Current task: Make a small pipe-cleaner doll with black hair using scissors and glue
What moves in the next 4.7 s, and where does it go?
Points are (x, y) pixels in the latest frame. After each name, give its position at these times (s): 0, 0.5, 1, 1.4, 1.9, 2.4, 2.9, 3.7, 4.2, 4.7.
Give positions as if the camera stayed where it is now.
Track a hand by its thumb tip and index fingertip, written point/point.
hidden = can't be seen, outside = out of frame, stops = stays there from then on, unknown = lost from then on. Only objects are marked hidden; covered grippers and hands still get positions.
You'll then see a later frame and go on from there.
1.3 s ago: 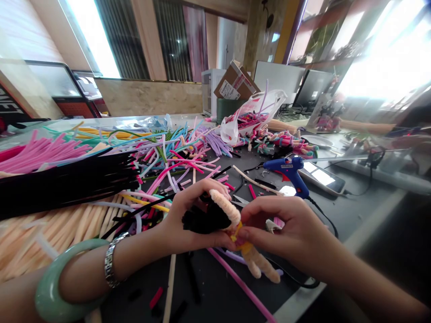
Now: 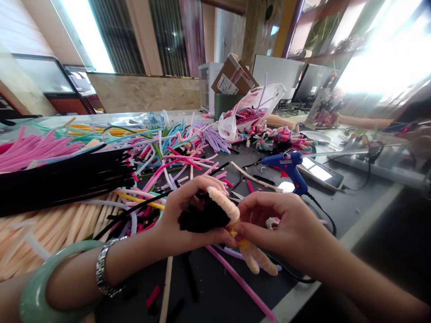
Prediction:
pipe-cleaner doll with black hair: (236, 231) (235, 230) (235, 229) (235, 229) (235, 230) (234, 228) (233, 228) (233, 226) (233, 219) (229, 202)
left hand: (237, 246)/(224, 200) (237, 242)/(224, 198) (239, 238)/(226, 197) (237, 238)/(227, 198) (234, 232)/(229, 196) (234, 238)/(227, 198) (236, 238)/(227, 199) (241, 235)/(225, 194) (240, 233)/(221, 188) (229, 234)/(203, 161)
right hand: (231, 227)/(235, 229) (234, 227)/(233, 230) (236, 230)/(234, 229) (239, 232)/(235, 232) (231, 233)/(235, 233) (229, 231)/(234, 230) (227, 230)/(237, 228) (244, 220)/(240, 214) (245, 214)/(248, 216) (241, 218)/(241, 215)

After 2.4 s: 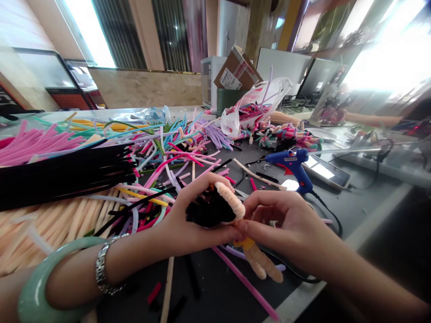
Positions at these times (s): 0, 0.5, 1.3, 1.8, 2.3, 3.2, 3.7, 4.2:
pipe-cleaner doll with black hair: (238, 226) (237, 226) (238, 224) (238, 217) (233, 199) (242, 200) (240, 199) (237, 202)
left hand: (237, 236)/(231, 195) (239, 236)/(231, 196) (245, 233)/(229, 191) (245, 232)/(225, 185) (233, 232)/(206, 156) (238, 228)/(217, 161) (237, 210)/(230, 189) (239, 213)/(231, 191)
right hand: (232, 229)/(238, 228) (231, 228)/(241, 226) (249, 218)/(244, 212) (249, 212)/(252, 214) (246, 216)/(245, 213) (270, 201)/(267, 202) (265, 210)/(256, 200) (251, 208)/(245, 207)

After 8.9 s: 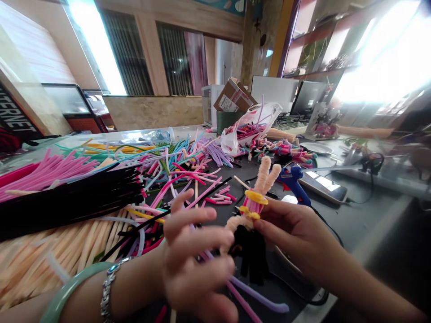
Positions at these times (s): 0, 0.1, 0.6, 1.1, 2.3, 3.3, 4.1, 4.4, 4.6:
pipe-cleaner doll with black hair: (251, 215) (251, 216) (246, 224) (245, 225) (245, 232) (240, 233) stops
left hand: (222, 301)/(220, 249) (226, 269)/(226, 237) (238, 217)/(249, 218) (239, 222)/(244, 216) (251, 242)/(252, 226) (254, 250)/(250, 225) (254, 253)/(252, 225) stops
right hand: (249, 220)/(242, 221) (251, 220)/(243, 220) (251, 225)/(239, 230) (251, 228)/(245, 233) (259, 233)/(256, 233) (260, 234)/(259, 231) (262, 225)/(256, 233) (263, 224)/(257, 233) (265, 221)/(257, 232)

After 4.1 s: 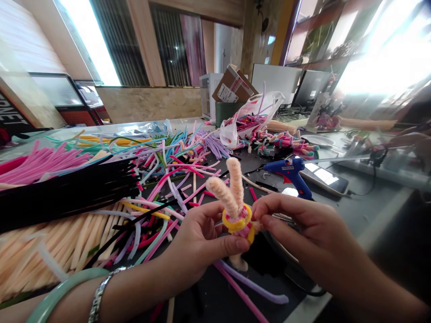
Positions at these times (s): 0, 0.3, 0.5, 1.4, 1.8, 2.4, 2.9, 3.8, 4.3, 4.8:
pipe-cleaner doll with black hair: (238, 227) (238, 227) (239, 228) (238, 227) (238, 228) (238, 227) (239, 228) (237, 224) (232, 216) (227, 210)
short yellow pipe-cleaner piece: (251, 235) (251, 235) (251, 236) (252, 236) (252, 236) (251, 234) (251, 237) (259, 232) (257, 226) (256, 220)
left hand: (254, 248)/(252, 218) (257, 250)/(251, 220) (256, 250)/(251, 219) (255, 248)/(251, 223) (255, 247)/(250, 223) (254, 245)/(248, 222) (256, 248)/(251, 225) (251, 233)/(244, 222) (243, 221)/(240, 206) (233, 207)/(234, 203)
right hand: (262, 218)/(256, 226) (264, 216)/(257, 226) (266, 214)/(257, 225) (265, 219)/(264, 228) (267, 224)/(263, 228) (263, 221)/(259, 227) (258, 227)/(253, 229) (290, 189)/(281, 199) (268, 199)/(268, 204) (277, 201)/(286, 219)

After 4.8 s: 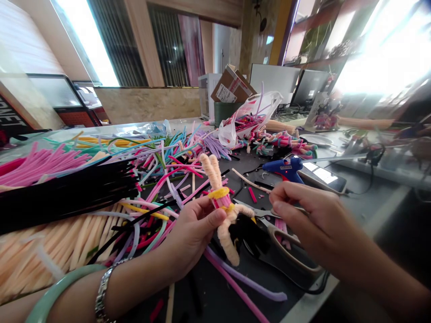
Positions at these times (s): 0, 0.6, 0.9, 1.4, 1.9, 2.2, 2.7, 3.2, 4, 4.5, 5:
pipe-cleaner doll with black hair: (226, 210) (223, 205) (233, 219) (236, 232) (236, 234) (236, 233) (236, 233) (238, 232) (238, 234) stops
left hand: (231, 206)/(232, 203) (222, 193)/(228, 200) (242, 221)/(239, 212) (247, 244)/(245, 224) (252, 251)/(246, 230) (253, 250)/(249, 232) (252, 248)/(247, 233) (250, 241)/(254, 228) (252, 248)/(251, 239) (251, 243)/(248, 241) (254, 239)/(250, 241)
right hand: (274, 200)/(283, 219) (267, 220)/(275, 232) (260, 218)/(256, 222) (248, 231)/(244, 233) (245, 239)/(248, 239) (245, 240)/(253, 239) (243, 239)/(258, 238) (246, 232)/(246, 230) (246, 239)/(252, 242) (241, 238)/(245, 241) (240, 236)/(248, 241)

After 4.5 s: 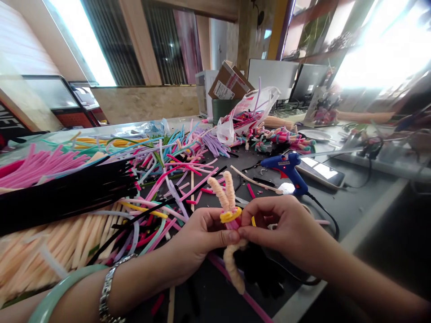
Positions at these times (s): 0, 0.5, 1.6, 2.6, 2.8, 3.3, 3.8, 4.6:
pipe-cleaner doll with black hair: (234, 230) (233, 230) (234, 228) (231, 214) (234, 209) (228, 209) (216, 198) (208, 192)
scissors with grey handles: hidden hidden hidden hidden hidden hidden (274, 219) (288, 200)
left hand: (248, 237)/(245, 235) (250, 233)/(247, 235) (245, 227)/(247, 224) (227, 201)/(222, 219) (234, 213)/(227, 202) (248, 237)/(243, 213) (233, 214)/(218, 214) (231, 209)/(222, 212)
right hand: (239, 232)/(243, 236) (238, 231)/(245, 235) (245, 228)/(241, 234) (238, 236)/(237, 215) (239, 226)/(239, 206) (235, 233)/(236, 209) (281, 224)/(280, 214) (300, 221)/(292, 208)

